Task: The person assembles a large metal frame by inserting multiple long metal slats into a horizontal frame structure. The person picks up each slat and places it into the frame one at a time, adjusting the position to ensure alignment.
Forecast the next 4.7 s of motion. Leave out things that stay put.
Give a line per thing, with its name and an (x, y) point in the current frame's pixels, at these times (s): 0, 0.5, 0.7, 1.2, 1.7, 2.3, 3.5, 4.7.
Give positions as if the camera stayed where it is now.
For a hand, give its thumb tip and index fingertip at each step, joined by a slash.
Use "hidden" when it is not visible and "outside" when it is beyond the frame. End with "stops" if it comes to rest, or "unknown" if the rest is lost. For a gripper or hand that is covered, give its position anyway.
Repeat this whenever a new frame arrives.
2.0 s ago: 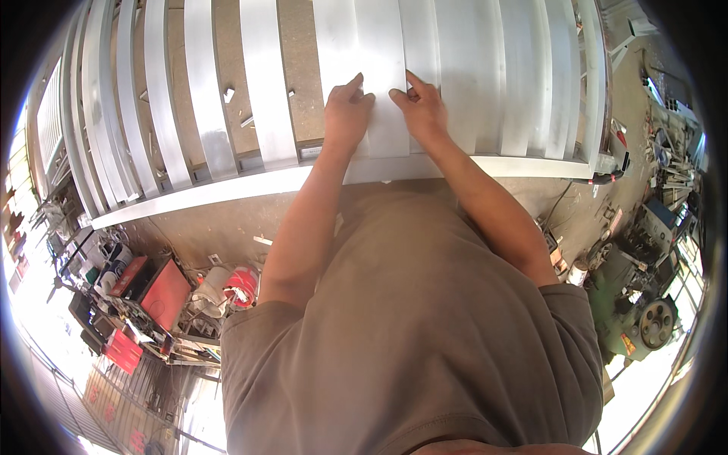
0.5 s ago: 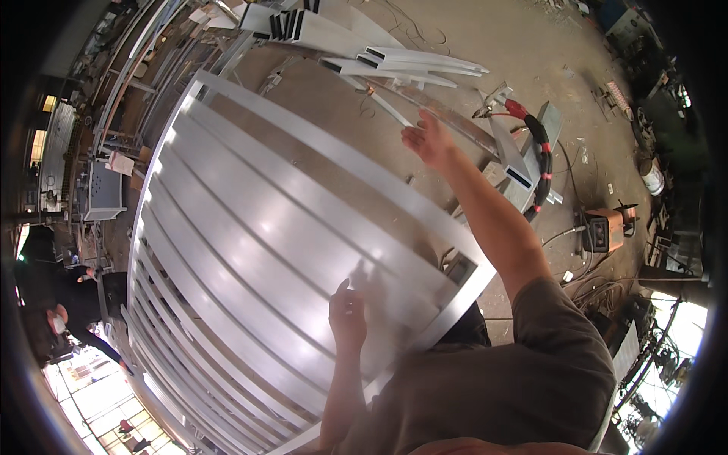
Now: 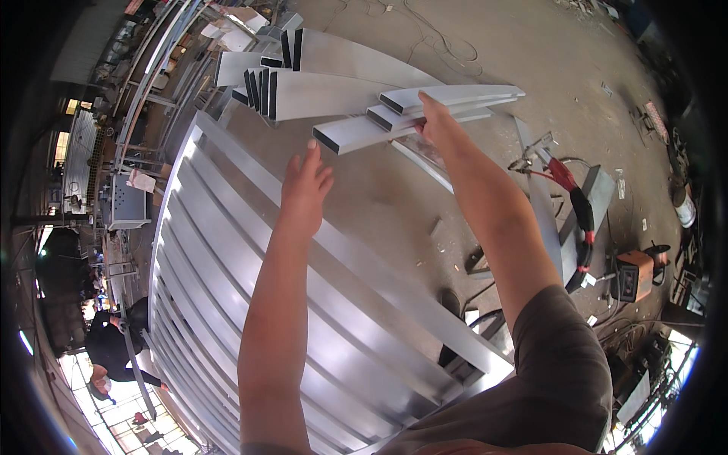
long aluminum slat: (449, 96) (440, 109) (444, 119) (448, 132) outside outside (211, 451) (208, 448)
long aluminum slat: (430, 113) (417, 131) (431, 140) (424, 178) outside outside (220, 436) (215, 426)
long aluminum slat: (387, 127) (387, 151) (400, 142) (390, 174) outside outside (226, 439) (219, 431)
left hand: (311, 148)/(305, 155) (371, 123)/(357, 137) (393, 131)/(360, 138) (380, 206)/(347, 194) outside/(326, 432) outside outside/(259, 453) outside/(260, 449)
right hand: (416, 92)/(417, 101) (434, 120)/(427, 130) (438, 116)/(419, 121) (454, 126)/(442, 118) outside/(384, 413) outside outside/(259, 450) outside/(256, 444)

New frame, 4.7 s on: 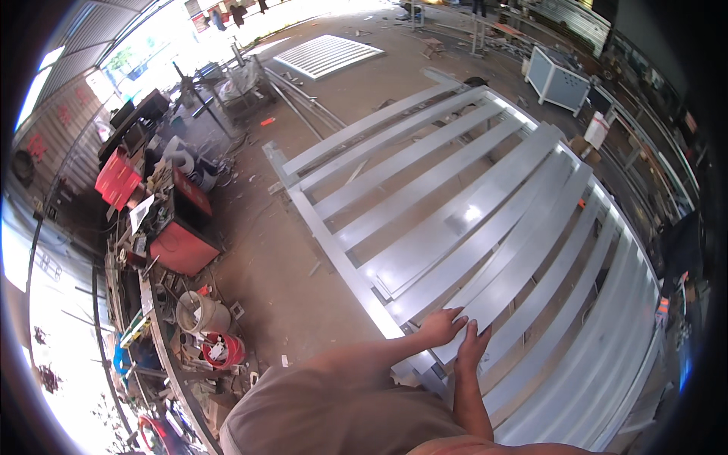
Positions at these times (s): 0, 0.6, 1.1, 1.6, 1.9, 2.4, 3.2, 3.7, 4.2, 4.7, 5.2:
long aluminum slat: (529, 248) (595, 296) (599, 327) (597, 333) (599, 338) (603, 349) (601, 354) (601, 353) (595, 357) (557, 404) (555, 406)
long aluminum slat: (523, 254) (509, 263) stops
long aluminum slat: (518, 259) (503, 275) stops
left hand: (465, 320)/(459, 309) (510, 354)/(500, 343) (502, 377)/(492, 369) (507, 380)/(496, 372) (511, 384)/(502, 377) (519, 392)/(509, 384) (519, 394)/(509, 386) (518, 394)/(509, 385) (517, 394)/(508, 384) (519, 394)/(511, 384) (515, 395)/(516, 380)
right hand: (473, 323)/(483, 316) (501, 372)/(503, 369) (496, 392)/(496, 392) (500, 395)/(500, 394) (508, 400)/(508, 399) (515, 407)/(514, 405) (516, 409)/(516, 408) (517, 408)/(516, 406) (511, 407)/(513, 406) (511, 410)/(519, 403) (513, 411)/(520, 404)

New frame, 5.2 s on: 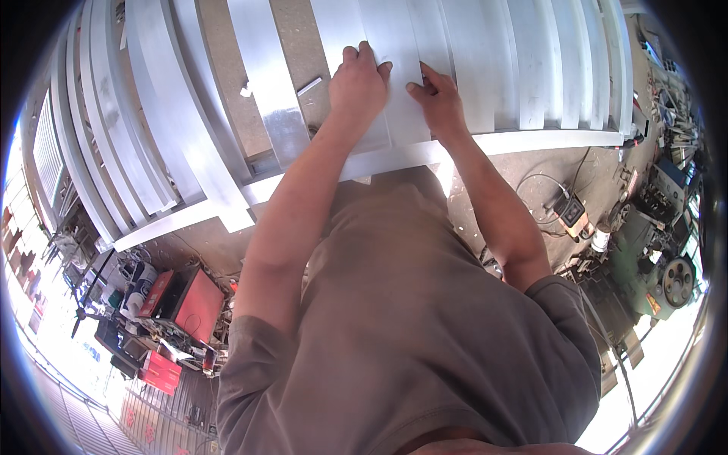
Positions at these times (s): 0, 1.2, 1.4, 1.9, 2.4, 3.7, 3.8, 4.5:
long aluminum slat: (396, 63) (357, 59) stops
long aluminum slat: (176, 97) (157, 89) (137, 82) (136, 34) outside (263, 81) (263, 80) (267, 94)
left hand: (388, 66)/(363, 52) (232, 133)/(179, 135) (223, 142)/(173, 139) (234, 107)/(242, 105) (293, 76)/(289, 76) (305, 71)/(290, 61) (305, 72)/(289, 58) (309, 72)/(285, 51)
right hand: (413, 86)/(415, 65) (274, 131)/(273, 117) (211, 147)/(219, 134) (259, 91)/(278, 84) (315, 67)/(332, 64) (322, 57)/(334, 60) (322, 58)/(334, 62) (321, 60)/(341, 39)

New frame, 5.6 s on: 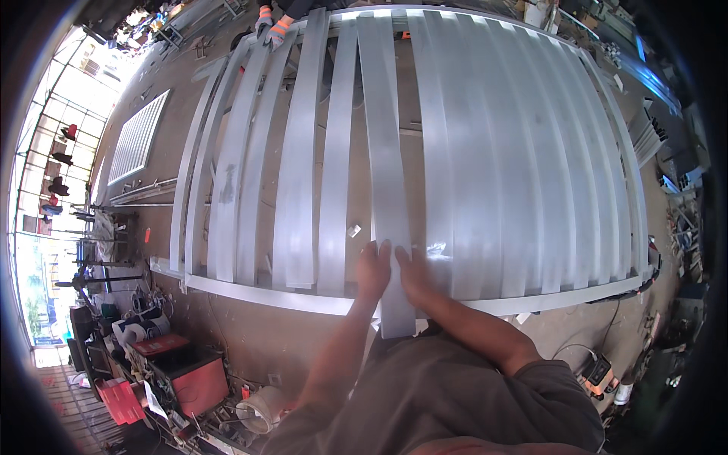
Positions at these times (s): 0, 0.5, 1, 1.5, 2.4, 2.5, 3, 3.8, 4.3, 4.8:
long aluminum slat: (384, 159) (416, 149) (416, 150) (417, 177) (412, 242) (413, 241) (410, 153) stops
long aluminum slat: (301, 148) (301, 148) (301, 148) (301, 148) (301, 148) (301, 148) (301, 148) (324, 161) (354, 153) (365, 155)
left hand: (387, 243)/(380, 247) (412, 222)/(406, 230) (412, 216)/(407, 225) (409, 236)/(399, 230) (403, 252)/(398, 239) (404, 252)/(399, 238) (348, 247)/(321, 229) (353, 269)/(319, 247) (377, 279)/(345, 252) (378, 280)/(350, 253)
right hand: (399, 250)/(405, 251) (423, 230)/(437, 231) (423, 225)/(435, 228) (422, 219)/(431, 225) (418, 254)/(431, 237) (419, 254)/(432, 236) (435, 257)/(442, 244) (337, 231)/(349, 226) (366, 223)/(376, 223) (375, 223)/(384, 223)

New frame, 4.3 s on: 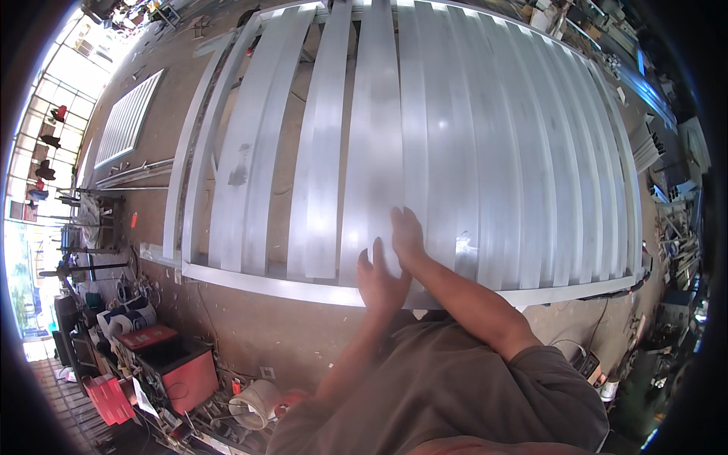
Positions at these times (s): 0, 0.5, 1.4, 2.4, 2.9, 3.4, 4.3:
long aluminum slat: (386, 136) (396, 140) (399, 140) (385, 219) (387, 229) (387, 226) (377, 131)
left hand: (407, 268)/(375, 240) (408, 269)/(380, 240) (410, 267)/(385, 241) (376, 256)/(369, 248) (378, 255)/(370, 244) (376, 255)/(365, 240) (506, 280)/(507, 267)
right hand: (396, 209)/(401, 210) (403, 210)/(408, 212) (408, 210)/(412, 211) (395, 212)/(400, 213) (391, 239)/(406, 217) (394, 239)/(405, 218) (616, 273)/(614, 265)

